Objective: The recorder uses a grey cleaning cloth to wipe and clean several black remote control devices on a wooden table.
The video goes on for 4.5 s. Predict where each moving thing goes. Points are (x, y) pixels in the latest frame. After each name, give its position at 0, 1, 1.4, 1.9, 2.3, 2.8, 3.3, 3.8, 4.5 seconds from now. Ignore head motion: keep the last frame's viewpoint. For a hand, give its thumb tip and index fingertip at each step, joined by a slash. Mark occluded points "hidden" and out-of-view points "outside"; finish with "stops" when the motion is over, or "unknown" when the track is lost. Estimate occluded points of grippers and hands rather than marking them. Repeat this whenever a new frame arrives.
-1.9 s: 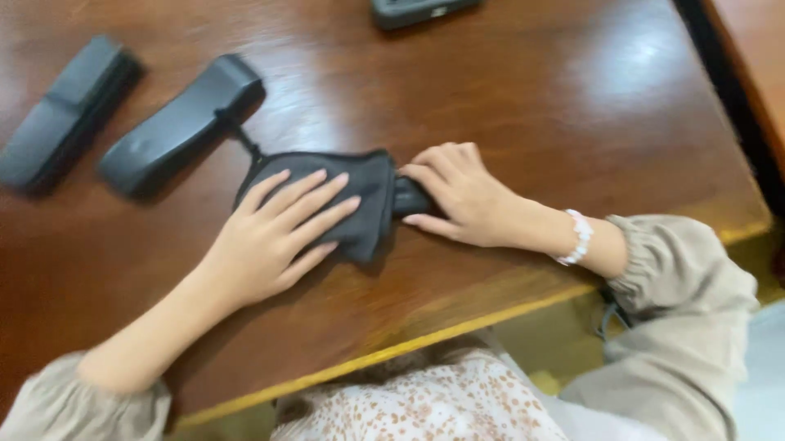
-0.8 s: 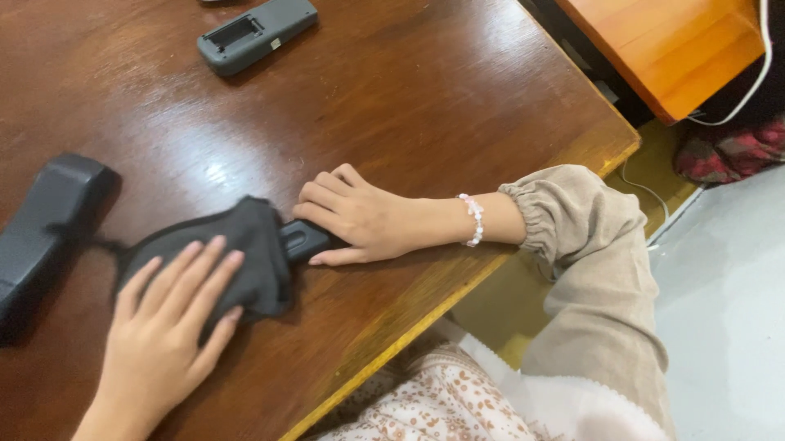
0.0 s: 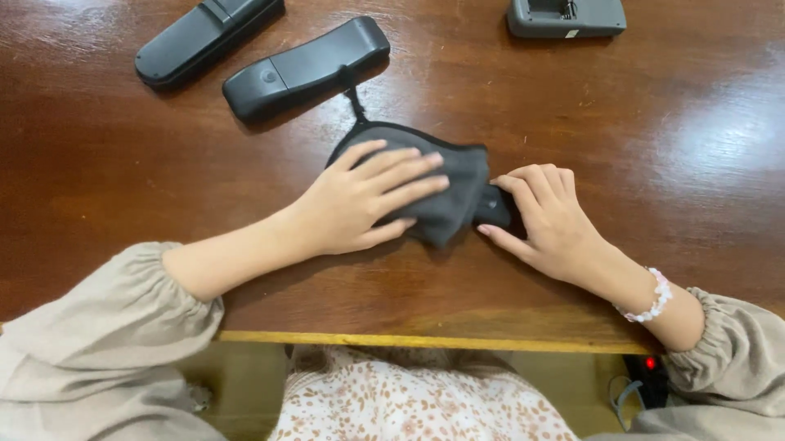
left hand: (409, 225)/(441, 178) (425, 236)/(458, 200) (414, 217)/(442, 175) (415, 211)/(435, 159) (416, 211)/(436, 157) (416, 208)/(434, 157) (417, 214)/(441, 167) (415, 222)/(444, 182) (415, 212)/(438, 160)

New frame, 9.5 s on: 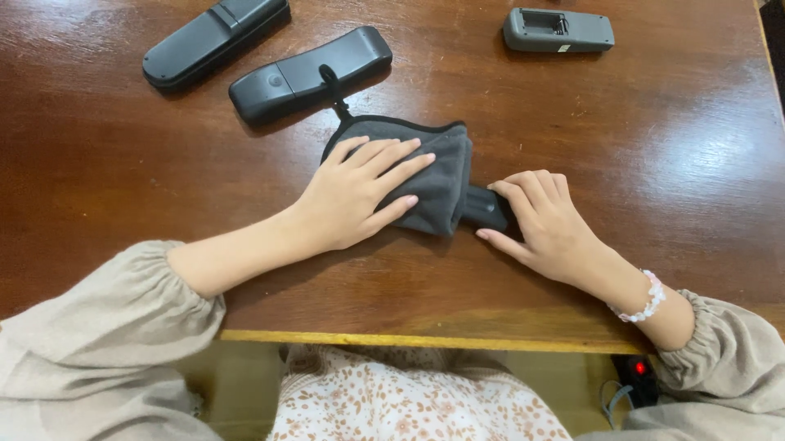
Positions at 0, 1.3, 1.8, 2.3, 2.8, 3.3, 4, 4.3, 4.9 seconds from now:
grey cleaning cloth: (399, 173) (418, 187) (426, 208) (400, 194) (398, 187) (422, 216) (422, 211) (404, 194) (408, 196)
left hand: (412, 202)/(429, 155) (413, 229)/(445, 194) (419, 253)/(452, 223) (401, 219)/(429, 169) (408, 199)/(418, 140) (419, 233)/(446, 185) (419, 224)/(446, 180) (412, 208)/(425, 157) (410, 209)/(425, 159)

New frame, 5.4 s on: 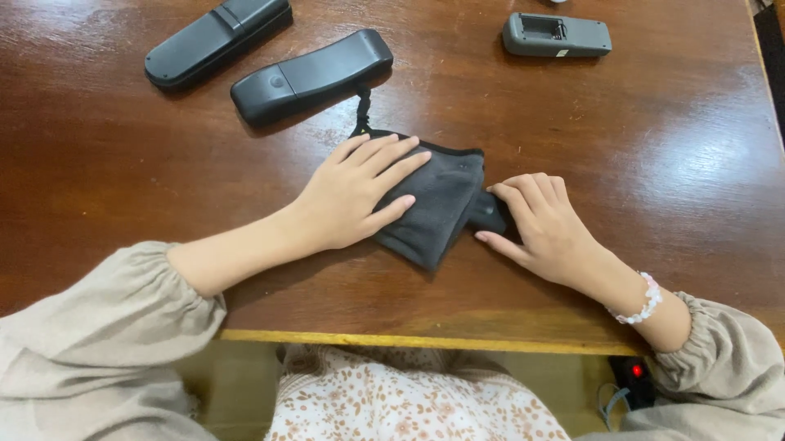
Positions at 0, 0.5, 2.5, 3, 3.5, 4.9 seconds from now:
grey cleaning cloth: (408, 196) (421, 206) (415, 203) stops
left hand: (410, 202)/(425, 152) (415, 216)/(438, 171) (413, 215)/(430, 163) stops

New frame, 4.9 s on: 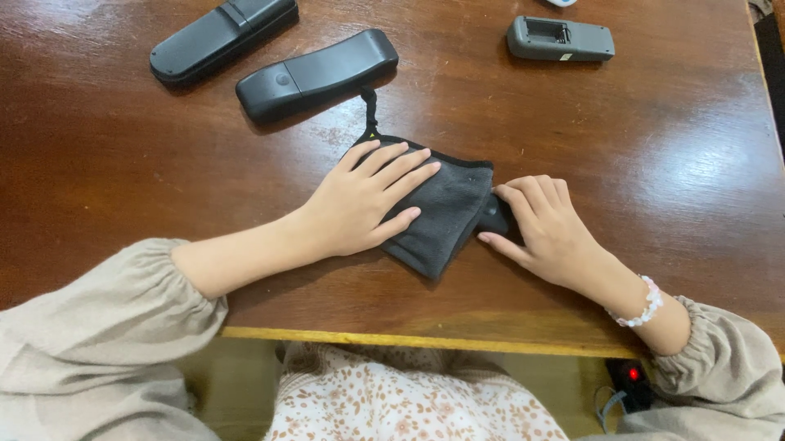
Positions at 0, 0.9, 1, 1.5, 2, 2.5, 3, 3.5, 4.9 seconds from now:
grey cleaning cloth: (417, 202) (435, 233) (423, 204) (422, 226) (405, 203) (399, 183) (422, 208) (422, 226) (413, 203)
left hand: (415, 214)/(433, 162) (426, 248)/(461, 213) (419, 214)/(443, 171) (416, 253)/(457, 214) (423, 236)/(441, 175) (410, 197)/(423, 144) (422, 231)/(453, 183) (419, 254)/(456, 214) (415, 217)/(441, 169)

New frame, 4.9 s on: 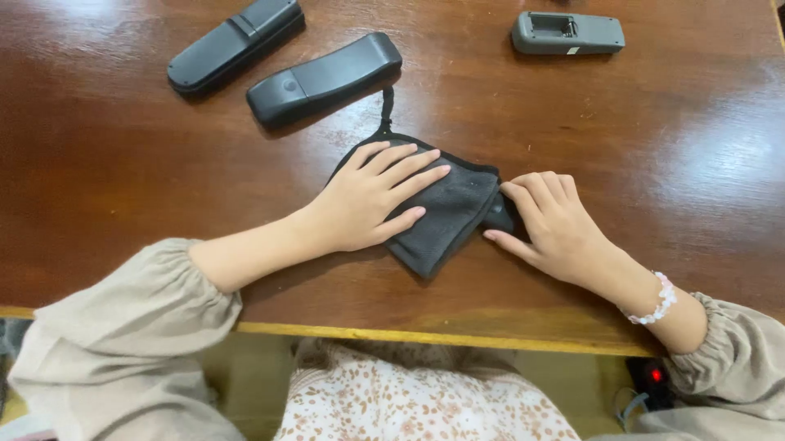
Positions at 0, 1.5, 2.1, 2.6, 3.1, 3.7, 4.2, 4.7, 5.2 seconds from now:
grey cleaning cloth: (417, 201) (424, 203) (430, 211) (428, 217) (403, 199) (400, 193) (396, 198) (393, 191) (394, 191)
left hand: (419, 215)/(444, 167) (419, 213)/(442, 163) (422, 226)/(451, 181) (420, 238)/(466, 211) (415, 221)/(422, 172) (416, 214)/(428, 158) (425, 221)/(433, 157) (420, 201)/(425, 150) (420, 203)/(425, 150)

